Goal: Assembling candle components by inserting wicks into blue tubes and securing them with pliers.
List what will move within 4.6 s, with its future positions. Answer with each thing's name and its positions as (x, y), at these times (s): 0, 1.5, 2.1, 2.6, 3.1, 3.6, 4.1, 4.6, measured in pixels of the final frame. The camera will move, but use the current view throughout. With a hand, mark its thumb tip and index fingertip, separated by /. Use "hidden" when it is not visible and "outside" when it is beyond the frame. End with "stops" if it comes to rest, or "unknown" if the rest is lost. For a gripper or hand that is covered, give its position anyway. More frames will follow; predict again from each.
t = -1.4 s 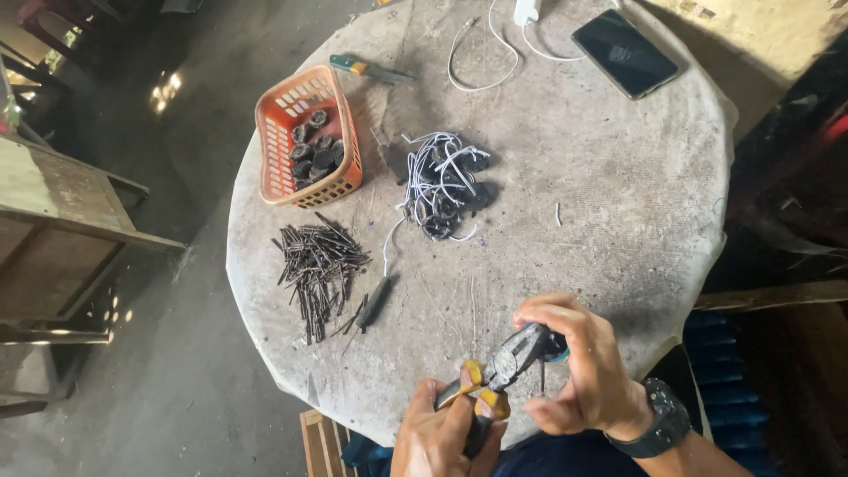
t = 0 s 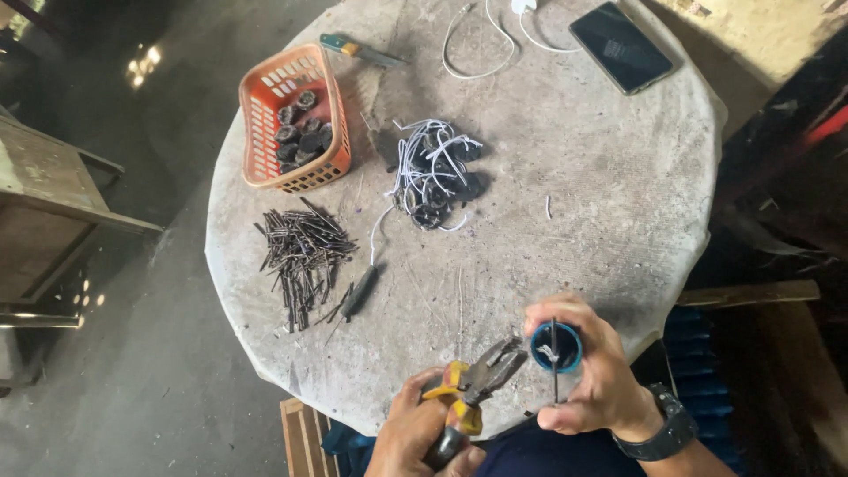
yellow and black handled pliers: (464, 395) (483, 403) (454, 403) (446, 429) (439, 405) (442, 422) (461, 399) (441, 413)
blue tube with cap and wick pin: (556, 344) (554, 302) (555, 310) (563, 324) (563, 337) (573, 340) (535, 390) (539, 412)
left hand: (475, 444)/(457, 442) (499, 432)/(494, 424) (458, 382)/(452, 360) (458, 401)/(449, 374) (448, 387)/(435, 358) (451, 407)/(445, 391) (484, 442)/(477, 433) (454, 457)/(462, 453)
right hand: (546, 419)/(534, 323) (519, 320)/(550, 288) (514, 324)/(533, 288) (524, 339)/(547, 301) (522, 340)/(564, 300) (532, 374)/(568, 298) (522, 423)/(525, 345) (531, 450)/(522, 374)

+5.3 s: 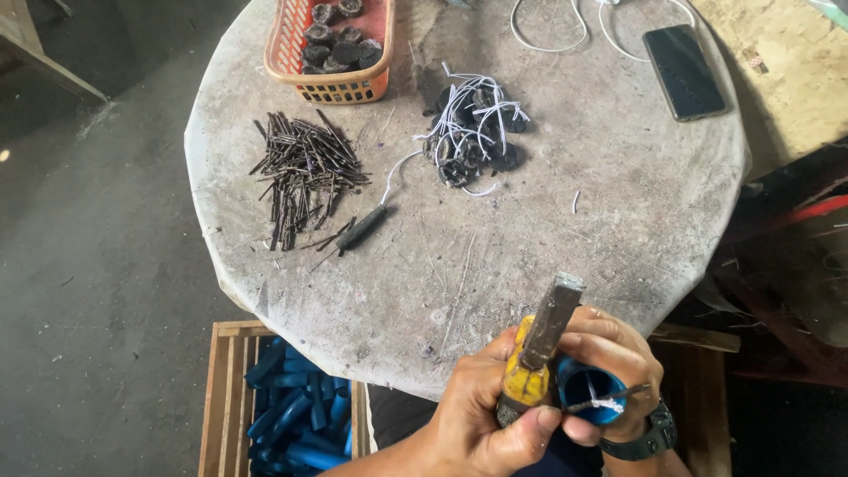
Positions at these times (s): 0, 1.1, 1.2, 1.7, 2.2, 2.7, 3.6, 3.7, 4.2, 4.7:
yellow and black handled pliers: (530, 367) (470, 304) (444, 290) (429, 275) (448, 272) (441, 278) stops
blue tube with cap and wick pin: (590, 391) (660, 294) (686, 297) (677, 297) (683, 288) (582, 266) (600, 357) (592, 358) (576, 361) (576, 375)
left hand: (550, 415)/(545, 412) (498, 338)/(487, 341) (469, 318)/(452, 317) (442, 305)/(434, 263) (508, 325)/(485, 284) (522, 335)/(494, 273) (569, 407)/(540, 326) (554, 400)/(538, 322) (549, 414)/(541, 329) (551, 430)/(512, 350)
right hand: (579, 431)/(569, 340) (793, 288)/(721, 252) (824, 279)/(750, 253) (773, 271)/(728, 256) (788, 281)/(752, 248) (597, 322)/(592, 304) (524, 396)/(551, 324) (524, 395)/(553, 325) (526, 401)/(548, 329) (517, 416)/(546, 346)

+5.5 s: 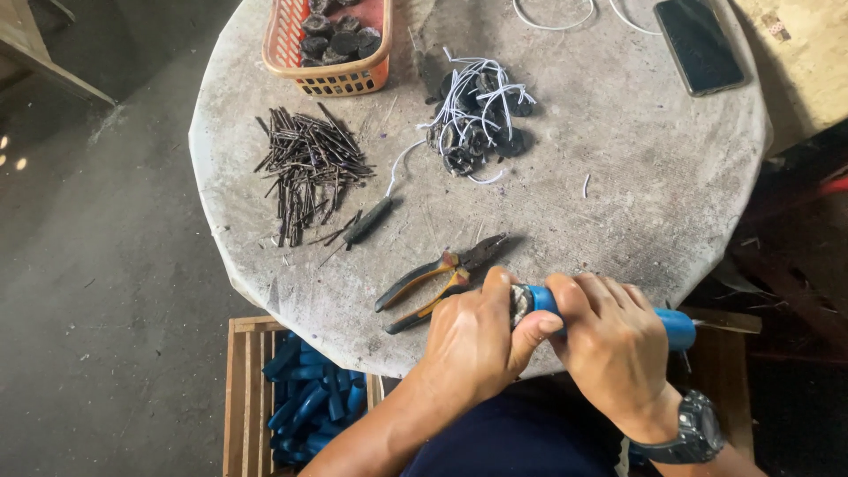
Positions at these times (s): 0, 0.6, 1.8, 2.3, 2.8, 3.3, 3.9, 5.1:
yellow and black handled pliers: (448, 272) (448, 272) (448, 272) (448, 272) (448, 272) (458, 270) (444, 265) (545, 334)
blue tube with cap and wick pin: (603, 315) (570, 333) (596, 315) (607, 326) (574, 303) (637, 280) (675, 287) (726, 299)
left hand: (553, 322)/(507, 299) (548, 355)/(541, 302) (512, 295)/(533, 272) (533, 329)/(532, 279) (509, 294)/(535, 249) (447, 297)/(429, 276) (435, 285)/(433, 290) (559, 367)/(547, 327)
right hand: (541, 302)/(552, 283) (522, 358)/(548, 311) (539, 329)/(545, 284) (540, 342)/(547, 305) (534, 321)/(552, 267) (624, 277)/(591, 208) (689, 264)/(666, 196) (682, 316)/(713, 257)

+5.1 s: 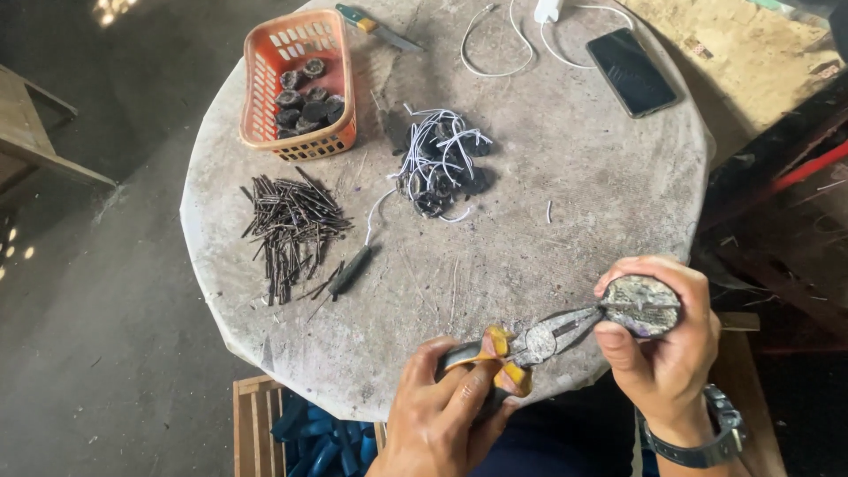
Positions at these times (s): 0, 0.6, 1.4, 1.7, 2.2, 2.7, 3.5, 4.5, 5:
yellow and black handled pliers: (501, 362) (500, 361) (500, 353) (501, 350) (495, 345) (454, 328) (469, 345) (470, 342) (471, 333)
blue tube with cap and wick pin: (641, 311) (638, 316) (622, 321) (623, 320) (604, 329) (572, 314) (569, 286) (559, 280) (555, 283)
left hand: (516, 391)/(499, 355) (501, 387)/(488, 345) (494, 380)/(486, 329) (485, 381)/(485, 341) (494, 374)/(480, 322) (467, 371)/(453, 335) (477, 377)/(459, 326) (470, 393)/(457, 325) (472, 352)/(455, 315)
right hand: (604, 332)/(630, 273) (596, 327)/(640, 280) (586, 332)/(625, 284) (590, 332)/(622, 286) (593, 341)/(604, 277) (549, 277)/(552, 243) (547, 295)/(559, 248) (535, 290)/(553, 252) (531, 297)/(550, 254)

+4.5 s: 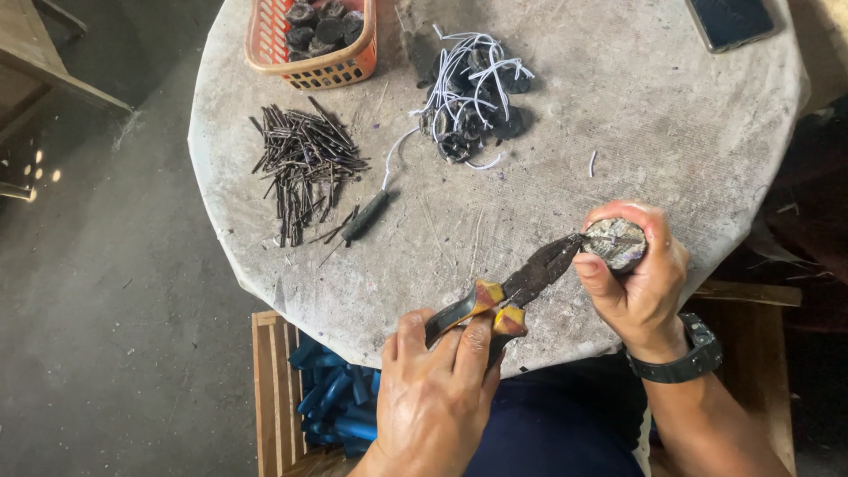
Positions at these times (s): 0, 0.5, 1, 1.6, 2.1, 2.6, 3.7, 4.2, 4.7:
yellow and black handled pliers: (496, 309) (499, 300) (485, 291) (455, 251) stops
blue tube with cap and wick pin: (612, 252) (605, 255) (595, 258) (669, 273) (597, 271) (635, 281) (697, 331) (734, 332) outside
left hand: (491, 365)/(485, 293) (500, 326)/(485, 284) (489, 345)/(471, 297) (459, 293)/(461, 250) (580, 332)/(570, 250) (626, 345)/(583, 277) (695, 359)/(671, 345) (704, 360)/(711, 359) (512, 276)/(529, 254)
right hand: (581, 261)/(607, 217) (576, 269)/(602, 219) (559, 281)/(596, 220) (786, 184)/(678, 165) (701, 181)/(616, 149) (754, 244)/(702, 219) (782, 279)/(765, 242) (812, 311)/(835, 222) outside

